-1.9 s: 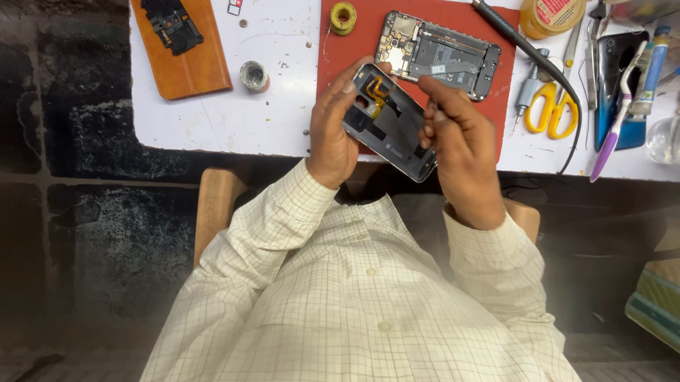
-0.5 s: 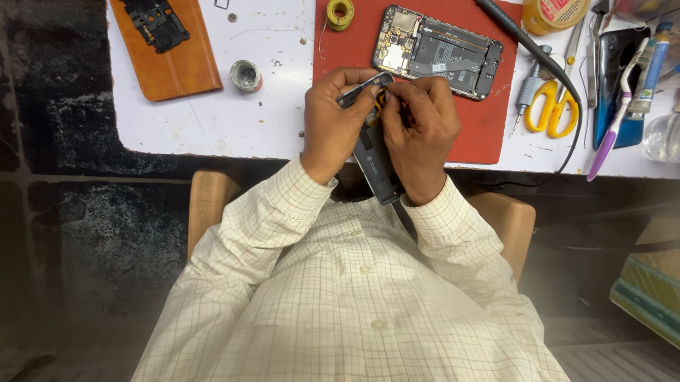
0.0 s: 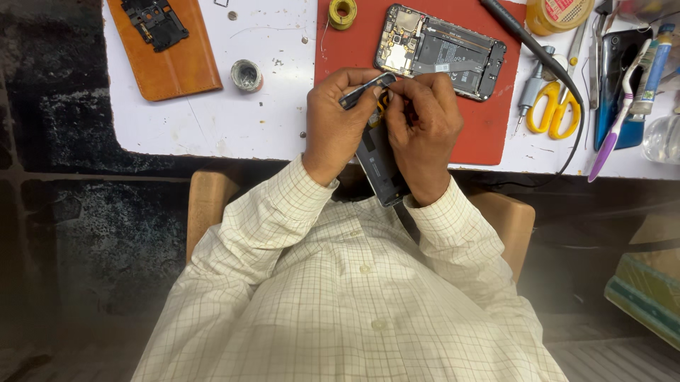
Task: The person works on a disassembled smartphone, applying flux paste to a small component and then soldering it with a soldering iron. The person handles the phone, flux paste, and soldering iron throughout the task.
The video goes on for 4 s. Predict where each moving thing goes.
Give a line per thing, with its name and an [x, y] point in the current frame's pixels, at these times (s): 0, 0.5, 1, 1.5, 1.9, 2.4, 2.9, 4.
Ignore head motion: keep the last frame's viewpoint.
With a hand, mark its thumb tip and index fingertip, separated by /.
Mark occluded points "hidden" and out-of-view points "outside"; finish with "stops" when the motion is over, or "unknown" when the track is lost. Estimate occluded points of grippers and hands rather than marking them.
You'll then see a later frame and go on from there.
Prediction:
grey phone back cover: [376, 141] [377, 142] [372, 151] [371, 151] stops
left hand: [378, 87]/[380, 75] [378, 88]/[380, 75] [384, 96]/[386, 90] stops
right hand: [396, 93]/[398, 85] [397, 91]/[398, 84] [408, 96]/[408, 89] [410, 97]/[409, 89] [409, 97]/[408, 89] stops

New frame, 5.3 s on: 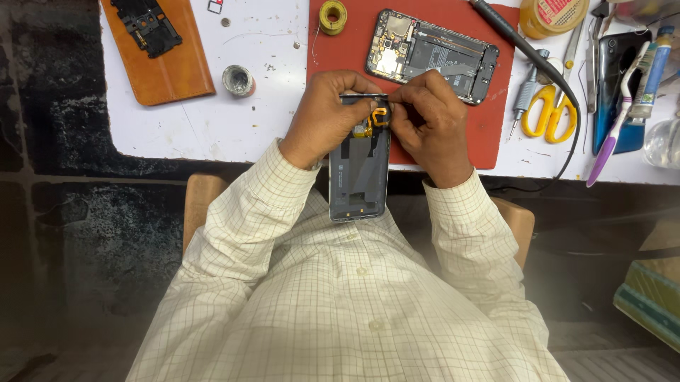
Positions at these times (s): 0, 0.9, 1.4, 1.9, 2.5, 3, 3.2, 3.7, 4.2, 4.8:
grey phone back cover: [359, 157] [359, 157] [360, 158] [359, 159] [359, 158] [359, 158] [360, 159] [383, 152] [367, 150] [364, 152]
thin metal blade tool: hidden hidden hidden hidden hidden hidden hidden [424, 149] [410, 104] hidden
right hand: [397, 103]/[397, 97] [399, 103]/[398, 96] [399, 103]/[397, 96] [398, 104]/[398, 96] [397, 105]/[397, 97] [397, 106]/[396, 98] [398, 104]/[396, 99] [425, 150]/[426, 144] [416, 109]/[416, 103] [401, 94]/[401, 92]

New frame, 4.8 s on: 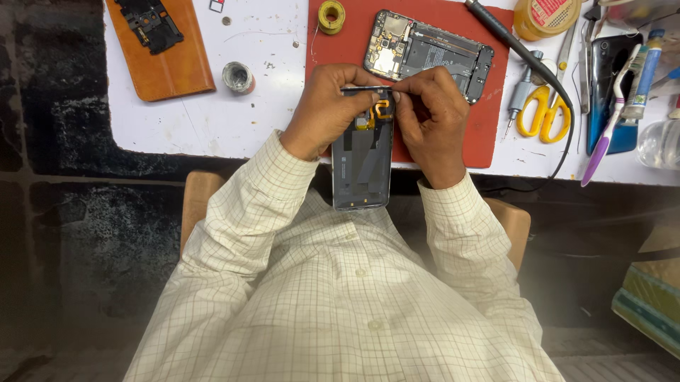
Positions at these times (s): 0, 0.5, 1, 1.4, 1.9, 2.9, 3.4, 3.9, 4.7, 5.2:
grey phone back cover: [362, 149] [363, 149] [362, 149] [362, 149] [362, 150] [362, 151] [362, 151] [390, 130] [392, 130] [399, 129]
left hand: [377, 95]/[383, 92] [377, 95]/[383, 90] [378, 95]/[384, 91] [378, 95]/[385, 90] [377, 96]/[384, 91] [377, 96]/[383, 92] [377, 96]/[383, 92] [358, 95]/[359, 80] [373, 170]/[337, 100] [379, 162]/[352, 93]
right hand: [399, 91]/[399, 88] [398, 91]/[397, 87] [397, 93]/[397, 88] [399, 94]/[397, 88] [398, 93]/[396, 87] [398, 96]/[396, 88] [399, 96]/[396, 91] [425, 124]/[427, 120] [436, 105]/[439, 97] [544, 156]/[559, 145]

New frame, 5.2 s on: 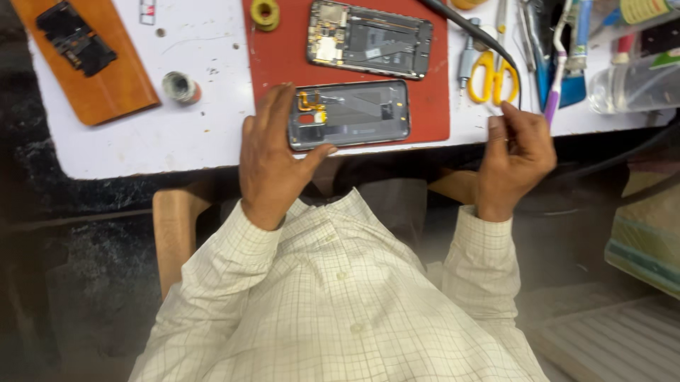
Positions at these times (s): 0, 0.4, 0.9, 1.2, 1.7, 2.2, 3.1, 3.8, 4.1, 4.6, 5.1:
thin metal blade tool: hidden hidden [501, 123] [495, 119] hidden hidden [471, 124] [260, 68] [256, 84] [250, 111] [244, 139]
left hand: [332, 150]/[290, 85] [333, 152]/[298, 89] [330, 155]/[298, 90] [331, 152]/[298, 87] [335, 146]/[300, 83] [327, 143]/[288, 81] [295, 162]/[283, 155] [295, 159]/[268, 141] [283, 163]/[268, 146] [270, 147]/[272, 142] [253, 154]/[225, 142]
right hand: [492, 118]/[503, 104] [566, 108]/[579, 103] [504, 131]/[511, 121] [498, 130]/[506, 122] [659, 144]/[669, 142] outside [475, 128]/[480, 123] [276, 67]/[272, 61] [284, 110]/[284, 102] [371, 127]/[369, 115] [518, 89]/[527, 85]

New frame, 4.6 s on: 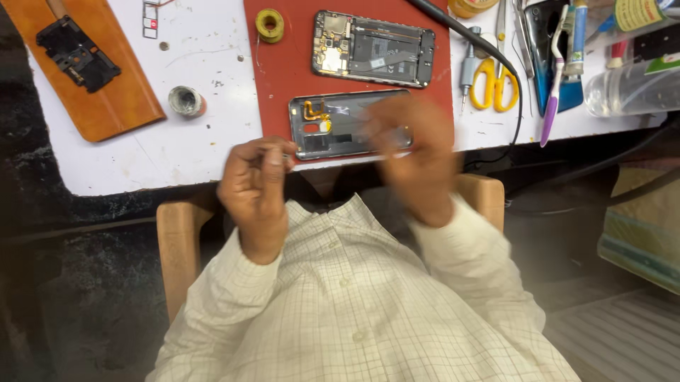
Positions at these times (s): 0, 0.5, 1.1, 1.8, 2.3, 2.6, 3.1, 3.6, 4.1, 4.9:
opened phone body with battery: [373, 49] [373, 49] [373, 49] [373, 49] [373, 49] [373, 49] [373, 49] [373, 49] [355, 41] [350, 44]
flux paste syringe: [577, 40] [577, 40] [579, 29] [362, 186] [352, 185] [344, 185] [436, 76] [446, 57] [417, 38] [310, 74]
small blue syringe cap: hidden hidden hidden [316, 193] [308, 199] [302, 192] [258, 164] [353, 154] [351, 160] [383, 177]
thin metal blade tool: [255, 118] [249, 145] [227, 147] [285, 190] [282, 185] [276, 178] [310, 159] [340, 142] [332, 147] [310, 160]
left hand: [276, 153]/[278, 148] [258, 160]/[230, 148] [246, 166]/[247, 155] [308, 209]/[296, 191] [299, 214]/[289, 194] [293, 207]/[279, 191] [244, 174]/[254, 176] [345, 168]/[343, 161] [348, 179]/[335, 163] [369, 203]/[359, 185]
right hand: [377, 133]/[375, 121] [516, 95]/[524, 91] [573, 47]/[594, 38] [387, 197]/[388, 155] [379, 191]/[367, 160] [355, 169]/[340, 169] [455, 89]/[449, 79] [472, 62]/[464, 55] [447, 53]/[442, 43] [306, 58]/[322, 65]

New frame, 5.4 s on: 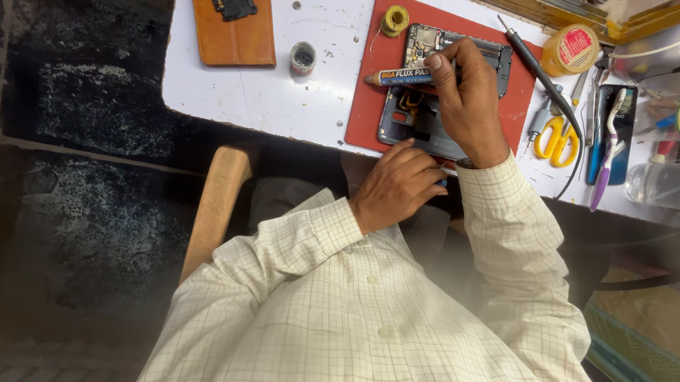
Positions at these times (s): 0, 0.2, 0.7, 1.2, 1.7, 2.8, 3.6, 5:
flux paste syringe: [412, 75] [408, 76] [454, 67] [488, 154] [481, 162] [595, 129] [587, 95] [587, 95]
small blue syringe cap: [442, 183] [443, 181] [447, 175] [444, 141] [446, 151] hidden [617, 57] hidden
thin metal blade tool: hidden hidden hidden hidden [434, 123] hidden [401, 163] [380, 73]
left hand: [442, 193]/[441, 176] [444, 192]/[440, 177] [447, 186]/[442, 172] [432, 144]/[436, 136] [436, 161]/[437, 142] [435, 147]/[443, 132] [400, 171]/[387, 160] [366, 143]/[360, 139]
right hand: [433, 56]/[438, 67] [423, 60]/[434, 66] [491, 62]/[494, 65] [552, 154]/[526, 162] [543, 158]/[523, 168] [642, 148]/[621, 145] [406, 169]/[408, 156] [392, 75]/[392, 71]

